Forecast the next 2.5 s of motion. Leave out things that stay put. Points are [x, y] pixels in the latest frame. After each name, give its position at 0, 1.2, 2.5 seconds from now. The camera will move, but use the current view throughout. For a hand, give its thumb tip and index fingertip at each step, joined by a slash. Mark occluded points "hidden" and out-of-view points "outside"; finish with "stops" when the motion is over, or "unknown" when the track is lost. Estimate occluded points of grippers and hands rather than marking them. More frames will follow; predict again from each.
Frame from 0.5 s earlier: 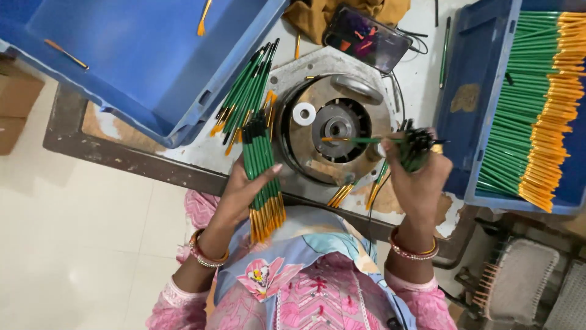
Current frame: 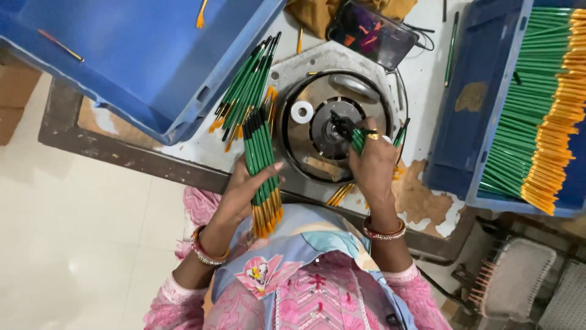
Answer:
bunch of green paintbrushes: [262, 174] [284, 192] [269, 191]
bunch of green paintbrushes: [354, 136] [359, 172] hidden
single green paintbrush: hidden [324, 185] [292, 168]
left hand: [279, 170]/[273, 161] [304, 206]/[299, 182] [288, 188]/[284, 177]
right hand: [353, 146]/[362, 128] [340, 161]/[340, 157] [512, 127]/[518, 130]

